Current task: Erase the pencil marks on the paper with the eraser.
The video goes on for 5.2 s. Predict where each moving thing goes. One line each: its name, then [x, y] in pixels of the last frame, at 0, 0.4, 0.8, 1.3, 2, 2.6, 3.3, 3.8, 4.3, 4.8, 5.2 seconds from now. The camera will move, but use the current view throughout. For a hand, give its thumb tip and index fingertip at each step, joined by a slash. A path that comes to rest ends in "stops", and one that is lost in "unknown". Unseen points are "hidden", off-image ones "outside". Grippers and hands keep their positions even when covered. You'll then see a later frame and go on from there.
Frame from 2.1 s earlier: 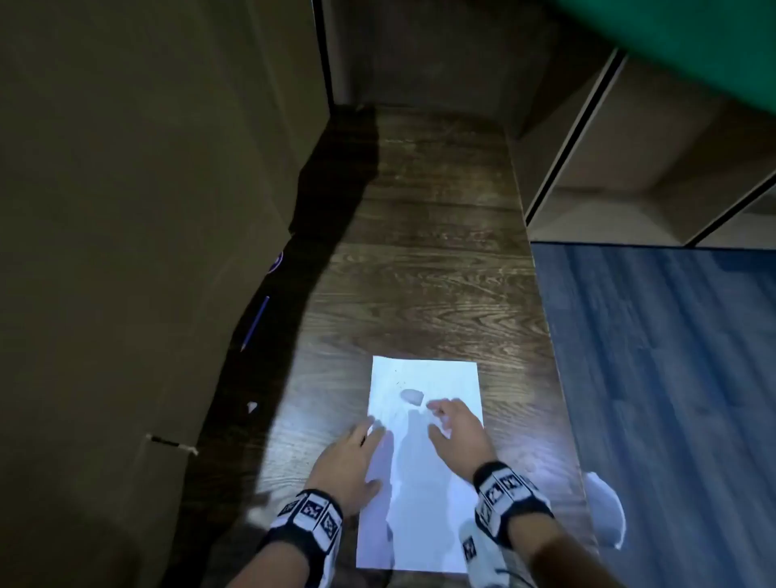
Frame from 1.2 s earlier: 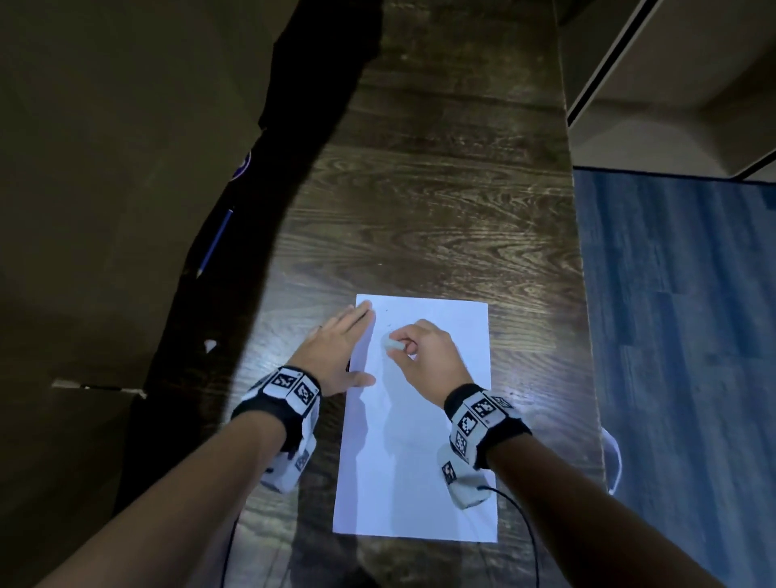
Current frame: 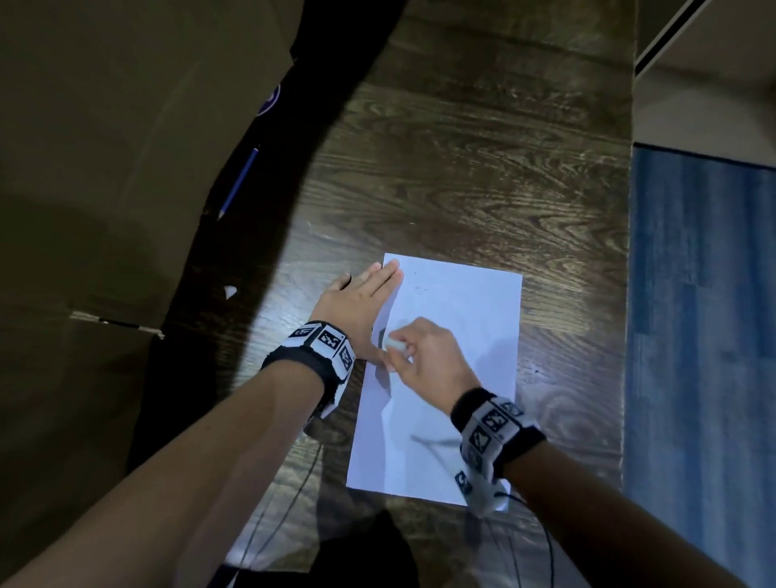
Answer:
white sheet of paper: [440, 376] [440, 376] [440, 376] [440, 376] [440, 376] [440, 376] [440, 376] [440, 376] [440, 376] [465, 359] [470, 396]
white eraser: [395, 346] [393, 338] [395, 330] [412, 280] [414, 283] [404, 339] [413, 304] [418, 305] [441, 269] [434, 290] [424, 329]
left hand: [395, 363]/[396, 269] [397, 363]/[397, 267] [395, 362]/[397, 263] [398, 365]/[398, 263] [397, 365]/[398, 265] [395, 365]/[407, 268] [396, 363]/[407, 267] [395, 365]/[407, 268] [395, 365]/[407, 267] [437, 367]/[399, 282] [402, 334]/[407, 297]
right hand: [397, 355]/[404, 367] [398, 349]/[410, 359] [401, 338]/[406, 349] [412, 284]/[408, 296] [411, 287]/[412, 298] [405, 350]/[409, 360] [415, 310]/[427, 323] [419, 309]/[422, 319] [441, 270]/[436, 281] [434, 291]/[429, 293] [424, 328]/[421, 346]

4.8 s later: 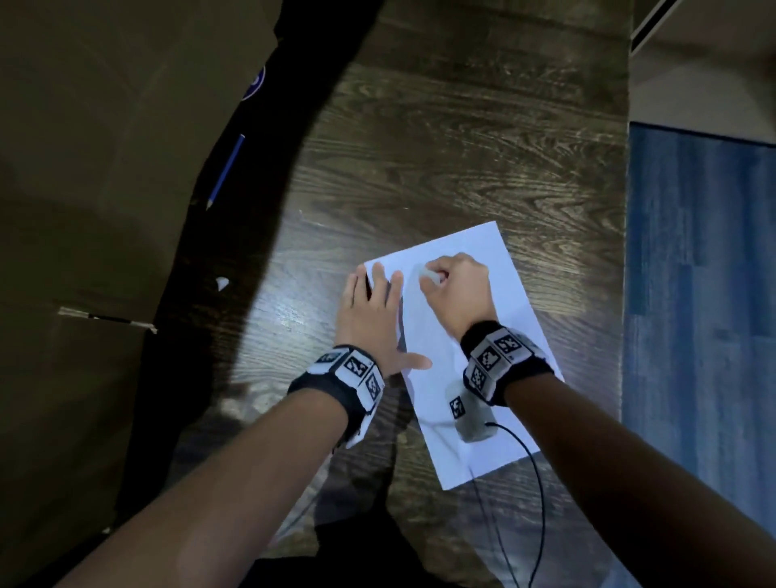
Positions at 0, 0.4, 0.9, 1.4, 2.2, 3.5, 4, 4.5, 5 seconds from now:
white sheet of paper: [462, 344] [468, 380] [484, 375] [484, 375] [484, 375] [484, 375] [484, 375] [500, 326] [476, 313]
white eraser: [429, 275] [420, 315] [407, 333] [427, 294] [413, 329] [419, 332] [443, 289] [448, 308] [430, 327]
left hand: [434, 352]/[393, 269] [398, 320]/[403, 283] [400, 351]/[421, 279] [404, 351]/[421, 274] [404, 350]/[422, 274] [404, 350]/[421, 274] [405, 350]/[421, 274] [416, 370]/[396, 320] [410, 368]/[408, 284]
right hand: [429, 277]/[424, 279] [420, 315]/[418, 333] [405, 342]/[413, 346] [427, 295]/[420, 298] [409, 339]/[417, 345] [415, 340]/[422, 346] [440, 291]/[441, 293] [446, 313]/[443, 302] [429, 329]/[423, 327]

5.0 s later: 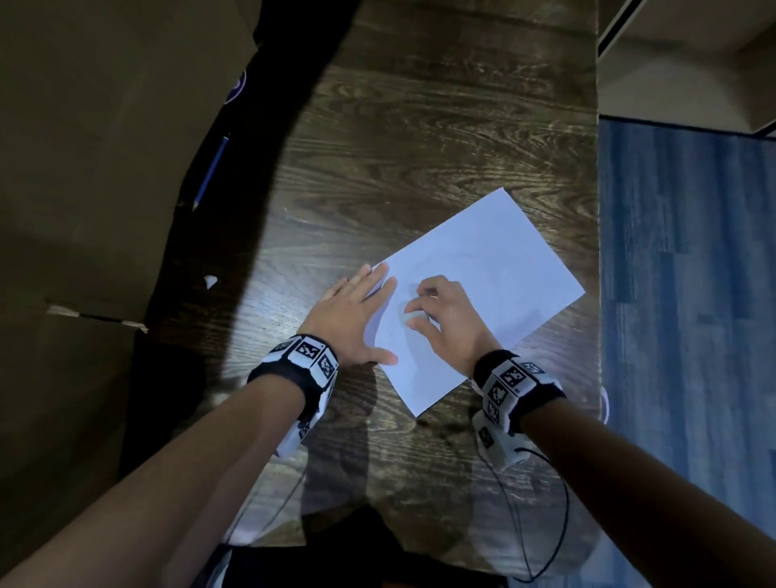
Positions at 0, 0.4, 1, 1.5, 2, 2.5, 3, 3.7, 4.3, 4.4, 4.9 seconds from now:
white eraser: [415, 315] [401, 325] [399, 324] [405, 293] [401, 318] [403, 351] [404, 309] [404, 344] [410, 283] [404, 305] [393, 342]
left hand: [397, 356]/[392, 276] [397, 360]/[401, 266] [397, 371]/[401, 267] stops
right hand: [414, 317]/[408, 315] [398, 331]/[398, 334] [397, 329]/[401, 335] [402, 295]/[408, 306] [397, 323]/[404, 332] [398, 358]/[404, 359] [400, 314]/[405, 319] [400, 354]/[402, 351] [409, 283]/[407, 294] [403, 314]/[407, 324] [390, 349]/[397, 354]

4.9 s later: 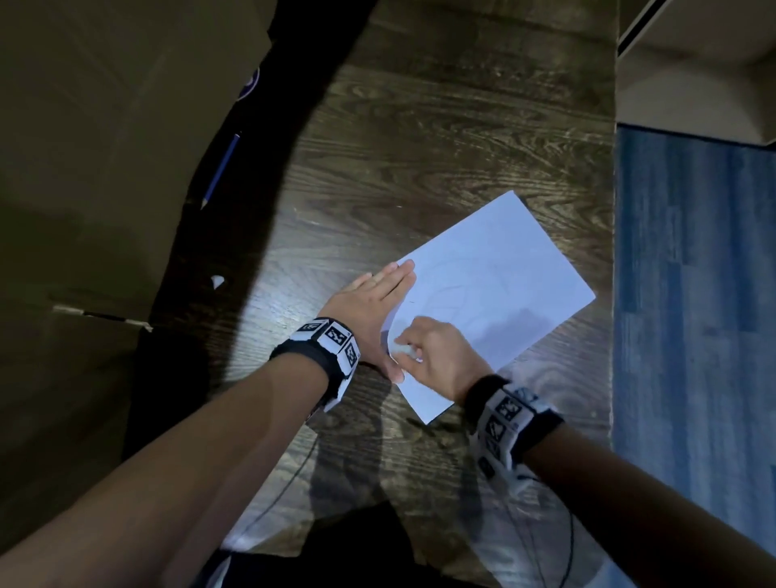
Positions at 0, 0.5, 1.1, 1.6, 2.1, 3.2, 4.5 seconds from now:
white sheet of paper: [467, 304] [467, 304] [449, 303] stops
white eraser: [401, 349] [421, 305] [423, 327] [409, 301] [402, 302] [400, 345] [401, 311]
left hand: [402, 378]/[410, 269] [408, 378]/[410, 270] [400, 352]/[406, 289] [396, 368]/[403, 266] stops
right hand: [399, 357]/[405, 362] [419, 308]/[433, 319] [421, 333]/[414, 323] [408, 304]/[404, 297] [403, 302]/[403, 305] [402, 349]/[416, 357] [404, 318]/[413, 324]

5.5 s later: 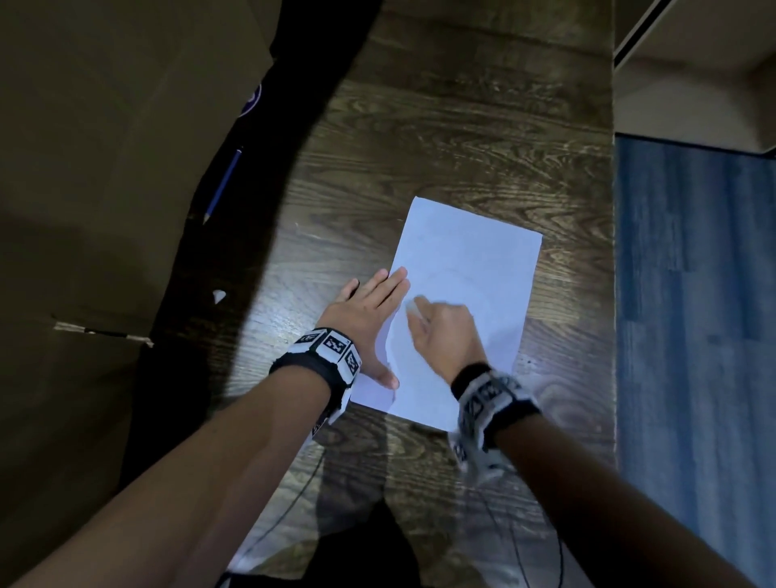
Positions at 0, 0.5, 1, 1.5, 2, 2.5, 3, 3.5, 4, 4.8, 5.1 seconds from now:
white eraser: [413, 308] [404, 333] [400, 342] [405, 324] [405, 327] [411, 311] [411, 315] [415, 297] [409, 295] [425, 285] [408, 335]
right hand: [413, 317]/[422, 326] [407, 342]/[416, 351] [402, 348]/[414, 357] [405, 327]/[417, 338] [407, 331]/[419, 342] [413, 313]/[423, 324] [413, 318]/[425, 330] [416, 300]/[424, 311] [409, 296]/[412, 303] [426, 291]/[433, 305] [413, 344]/[426, 353]

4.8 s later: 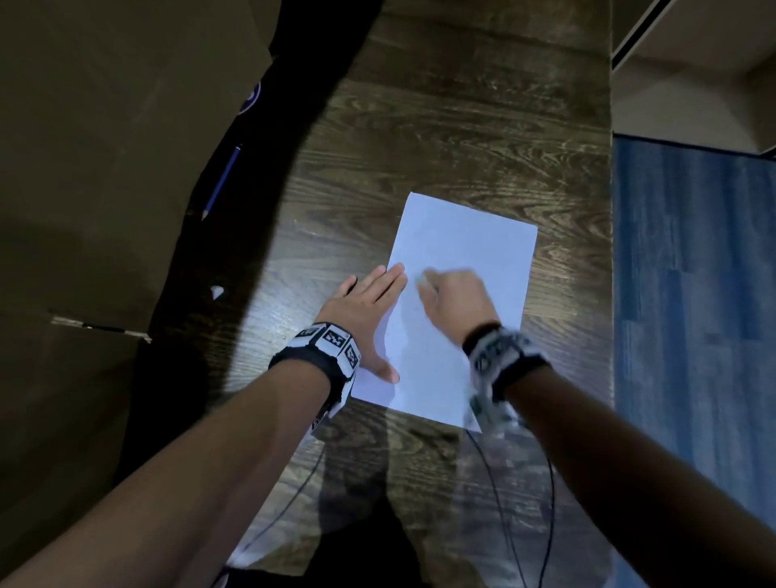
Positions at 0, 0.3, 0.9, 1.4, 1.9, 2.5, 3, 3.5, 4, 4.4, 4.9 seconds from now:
white sheet of paper: [447, 310] [447, 310] [438, 326] stops
white eraser: [423, 281] [406, 330] [425, 329] [397, 307] [399, 315] [403, 338] [401, 323] [403, 304] [399, 308] [403, 320] [406, 301]
left hand: [398, 377]/[403, 272] [406, 380]/[401, 274] [410, 345]/[385, 270] [406, 362]/[388, 264] stops
right hand: [423, 286]/[431, 301] [411, 339]/[424, 349] [427, 333]/[432, 347] [402, 314]/[417, 328] [404, 319]/[420, 334] [405, 341]/[422, 352] [405, 326]/[420, 338] [403, 308]/[420, 322] [400, 309]/[421, 322] [404, 325]/[420, 337] [408, 304]/[428, 319]

